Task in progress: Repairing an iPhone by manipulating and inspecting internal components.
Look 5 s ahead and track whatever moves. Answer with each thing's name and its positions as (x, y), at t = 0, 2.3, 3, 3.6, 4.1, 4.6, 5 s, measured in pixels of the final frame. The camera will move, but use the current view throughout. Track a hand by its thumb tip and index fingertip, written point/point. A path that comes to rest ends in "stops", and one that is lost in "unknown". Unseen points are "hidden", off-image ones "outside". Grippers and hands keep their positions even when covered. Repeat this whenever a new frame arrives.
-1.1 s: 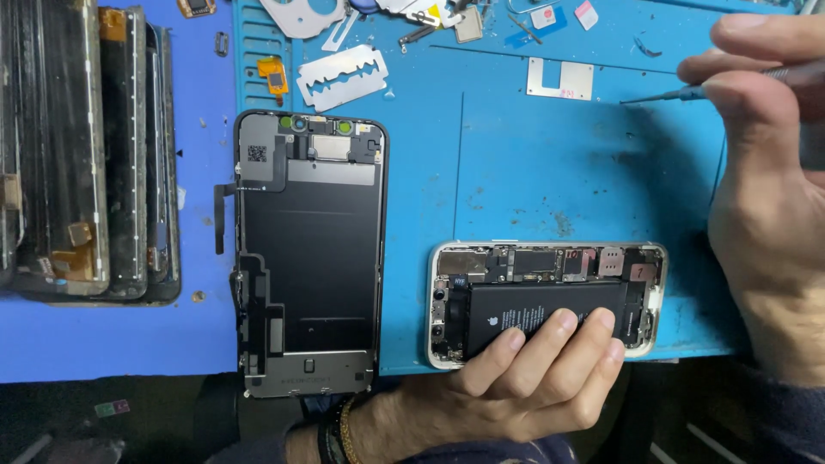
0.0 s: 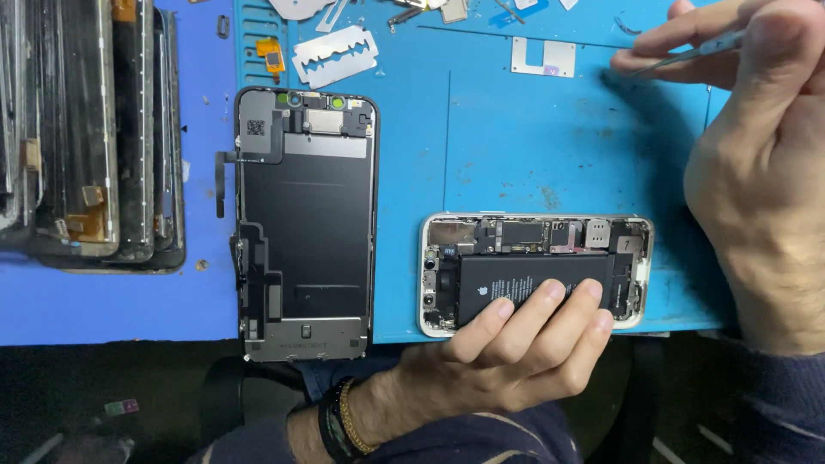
precision screwdriver with red cap: (724, 43) hidden (759, 202) stops
black curved tweezers: hidden (767, 292) (765, 278) (728, 271) (710, 285) (682, 306) (646, 333)
left hand: (588, 345)/(599, 321) (572, 353)/(598, 335) (576, 353)/(600, 329) (565, 354)/(596, 328) (580, 346)/(595, 326) (567, 337)/(584, 317) (554, 333)/(573, 318)

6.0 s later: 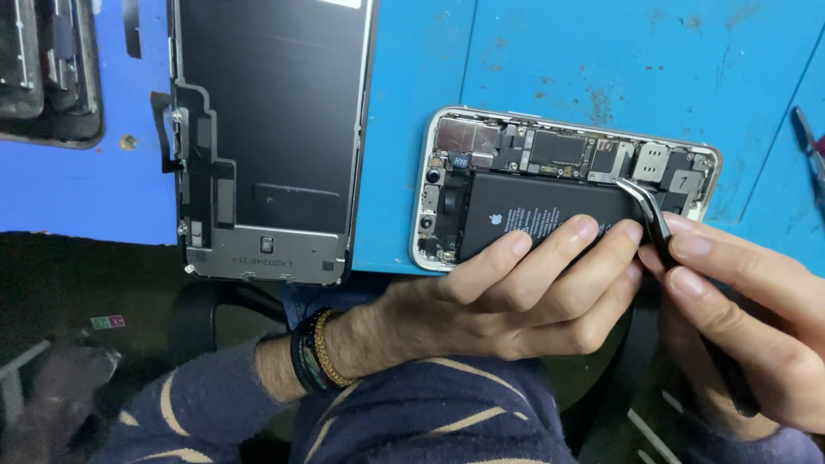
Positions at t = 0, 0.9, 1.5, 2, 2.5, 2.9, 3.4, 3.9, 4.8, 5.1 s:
right hand: (679, 288)/(689, 276) (680, 288)/(697, 284) (681, 280)/(702, 278) (680, 285)/(691, 274) (680, 276)/(715, 273) (673, 277)/(703, 272) (669, 277)/(699, 273) (674, 274)/(702, 270) (683, 277)/(699, 272) (711, 282)/(729, 268)

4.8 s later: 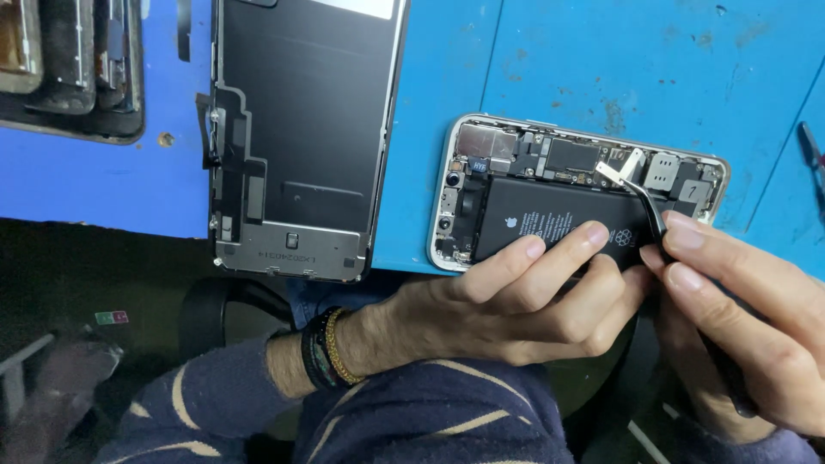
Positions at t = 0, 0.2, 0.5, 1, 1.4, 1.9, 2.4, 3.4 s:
black curved tweezers: (690, 291) (711, 293) (792, 270) outside outside outside outside outside
small L-shaped metal bracket: (624, 170) (635, 172) (716, 159) outside outside outside outside outside
opened white iPhone body with battery: (577, 209) (580, 208) (580, 207) (588, 230) (582, 237) stops
left hand: (576, 295)/(611, 279) (578, 298)/(620, 280) (603, 306)/(641, 287) (630, 316)/(672, 301) (630, 316)/(666, 292) (624, 309)/(652, 288) (617, 293)/(654, 284) (617, 298)/(647, 281)
right hand: (690, 282)/(706, 277) (717, 287)/(734, 274) (762, 279)/(792, 258) outside outside outside (815, 102)/outside (813, 94)/outside

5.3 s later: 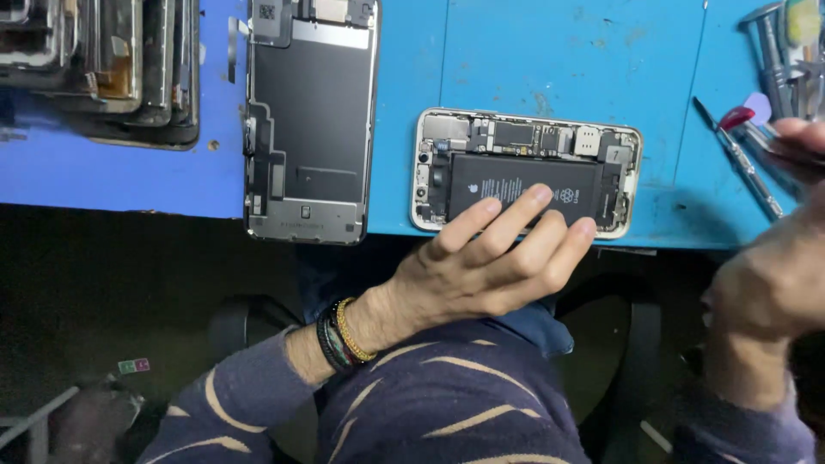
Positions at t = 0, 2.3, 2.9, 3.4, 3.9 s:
black curved tweezers: (793, 151) hidden (710, 180) (647, 130) (647, 130)
opened white iPhone body with battery: (526, 174) (533, 161) stops
left hand: (552, 255)/(580, 235) (563, 242)/(578, 202) (552, 233)/(566, 190) (541, 221)/(560, 190) (542, 227)/(548, 201)

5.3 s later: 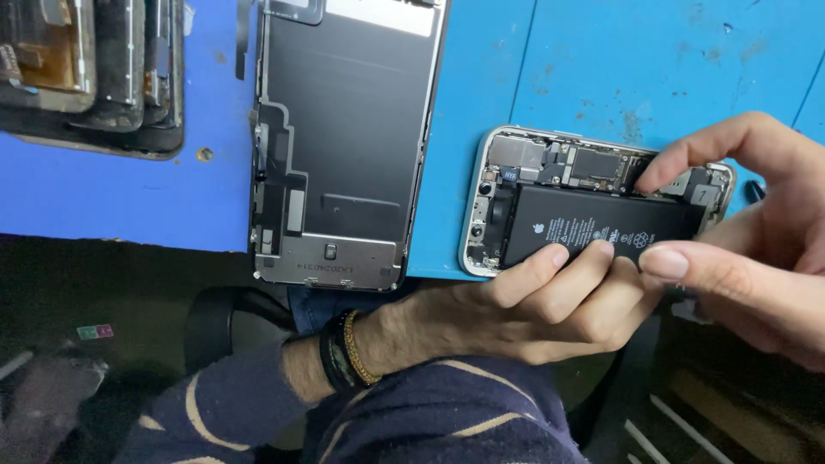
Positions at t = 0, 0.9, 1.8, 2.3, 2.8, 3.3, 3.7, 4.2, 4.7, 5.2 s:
left hand: (605, 306)/(627, 262) (612, 300)/(635, 274) (603, 304)/(630, 273) (611, 300)/(637, 273) (614, 306)/(641, 272) (609, 302)/(629, 280) (609, 298)/(633, 272) (610, 304)/(631, 278) (607, 303)/(628, 280) (604, 309)/(618, 284)
right hand: (656, 253)/(671, 190) (668, 306)/(666, 203) (649, 267)/(670, 198) (657, 317)/(673, 212) (667, 314)/(694, 191) (661, 294)/(657, 201) (673, 273)/(658, 198) (672, 283)/(653, 209) (678, 285)/(649, 214) (671, 265)/(667, 176)

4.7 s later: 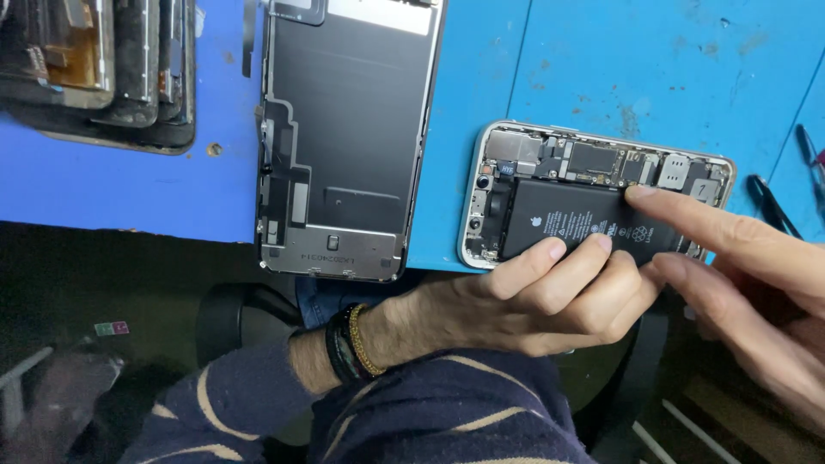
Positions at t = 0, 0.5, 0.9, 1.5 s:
left hand: (608, 293)/(628, 269) (605, 299)/(619, 274) (580, 305)/(598, 289) (572, 303)/(588, 285)
right hand: (681, 279)/(652, 208) (673, 258)/(669, 169) (617, 253)/(553, 221) (595, 255)/(543, 180)

